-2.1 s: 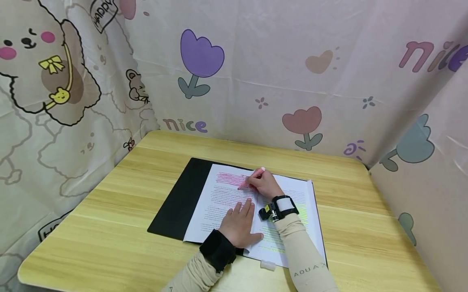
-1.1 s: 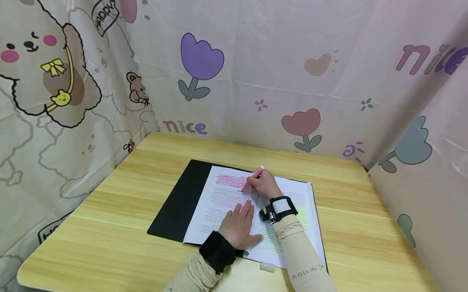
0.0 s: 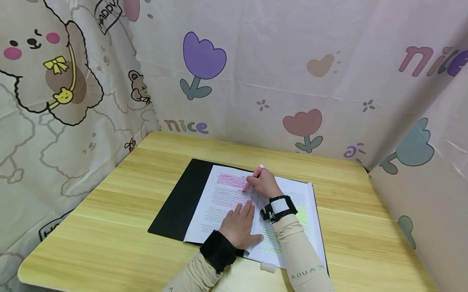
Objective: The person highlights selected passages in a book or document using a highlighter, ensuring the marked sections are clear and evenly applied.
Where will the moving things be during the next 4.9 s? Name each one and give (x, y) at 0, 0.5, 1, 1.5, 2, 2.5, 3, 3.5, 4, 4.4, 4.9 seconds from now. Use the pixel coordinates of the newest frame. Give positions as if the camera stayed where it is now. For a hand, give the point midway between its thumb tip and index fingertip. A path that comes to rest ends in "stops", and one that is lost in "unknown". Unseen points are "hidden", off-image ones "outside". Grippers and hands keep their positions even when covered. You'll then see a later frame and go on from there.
pink highlighter: (253, 178) (256, 177) (257, 175) (253, 174) (256, 172) (248, 172) (240, 177) (235, 183) stops
right hand: (245, 182) (248, 181) (247, 181) (245, 182) (248, 179) (242, 172) (236, 178) (229, 184) (228, 185) stops

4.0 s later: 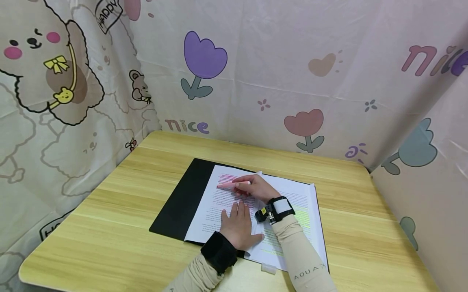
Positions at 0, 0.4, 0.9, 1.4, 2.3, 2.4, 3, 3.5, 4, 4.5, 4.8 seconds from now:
pink highlighter: (234, 184) (234, 185) (234, 186) (235, 187) (236, 187) (237, 187) (239, 187) (240, 187) (241, 187) (243, 186) (245, 186)
right hand: (229, 186) (229, 186) (229, 189) (229, 190) (232, 191) (232, 191) (236, 190) (237, 190) (238, 190) (241, 190) (243, 190)

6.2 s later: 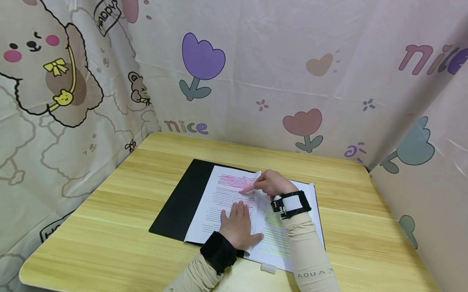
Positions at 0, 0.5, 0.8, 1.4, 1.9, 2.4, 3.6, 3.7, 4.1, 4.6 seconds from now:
pink highlighter: (250, 187) (252, 188) (253, 188) (253, 189) (251, 188) (251, 177) (233, 179) (233, 182) stops
right hand: (249, 190) (252, 191) (251, 191) (250, 190) (245, 186) (249, 179) (230, 181) stops

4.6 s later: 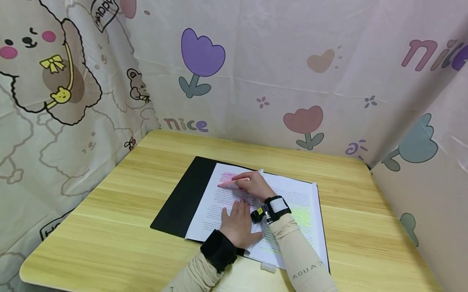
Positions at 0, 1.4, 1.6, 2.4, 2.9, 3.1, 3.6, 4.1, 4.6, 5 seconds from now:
pink highlighter: (235, 182) (236, 183) (237, 183) (242, 184) (245, 185) (247, 185) (252, 185) (254, 186) stops
right hand: (229, 183) (231, 185) (233, 185) (238, 186) (242, 186) (244, 186) (248, 187) (251, 188) stops

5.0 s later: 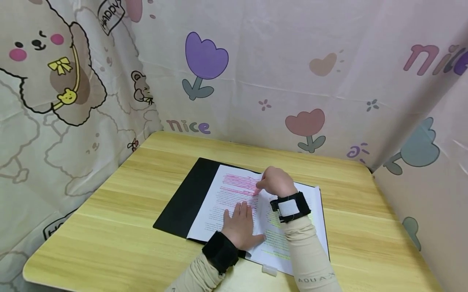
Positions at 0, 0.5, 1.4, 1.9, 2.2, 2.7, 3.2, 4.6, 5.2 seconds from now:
pink highlighter: (258, 190) (237, 182) (235, 185) (241, 186) (247, 187) (255, 189) (257, 185) (300, 196) (296, 199)
translucent highlighter cap: (270, 271) (270, 271) (270, 271) (270, 271) (270, 271) (270, 271) (270, 271) (271, 270) (275, 205)
left hand: (252, 224) (253, 223) (253, 223) (253, 223) (253, 223) (253, 223) (254, 224) (267, 274) (268, 207)
right hand: (255, 190) (233, 182) (231, 186) (238, 188) (244, 189) (254, 190) (255, 185) (306, 197) (304, 199)

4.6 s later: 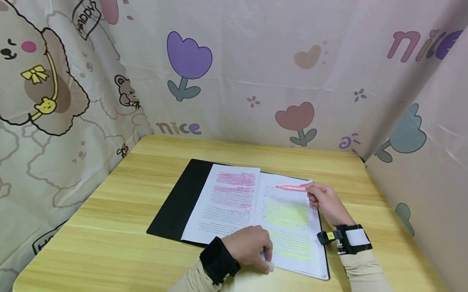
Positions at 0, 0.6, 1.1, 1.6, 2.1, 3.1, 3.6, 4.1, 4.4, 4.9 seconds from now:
pink highlighter: (294, 188) (289, 192) (289, 195) (289, 194) (283, 201) (268, 212) (280, 219) (330, 206) (332, 208) (334, 202)
translucent highlighter cap: (269, 265) (268, 199) (264, 196) (264, 197) (265, 203) (251, 208) (263, 208) (331, 193) (334, 195) (335, 195)
left hand: (265, 270) (261, 201) (257, 198) (256, 199) (258, 205) (246, 198) (255, 203) (230, 191) (191, 187) (162, 199)
right hand: (300, 189) (297, 191) (297, 193) (298, 193) (287, 199) (274, 218) (287, 232) (324, 218) (325, 222) (318, 220)

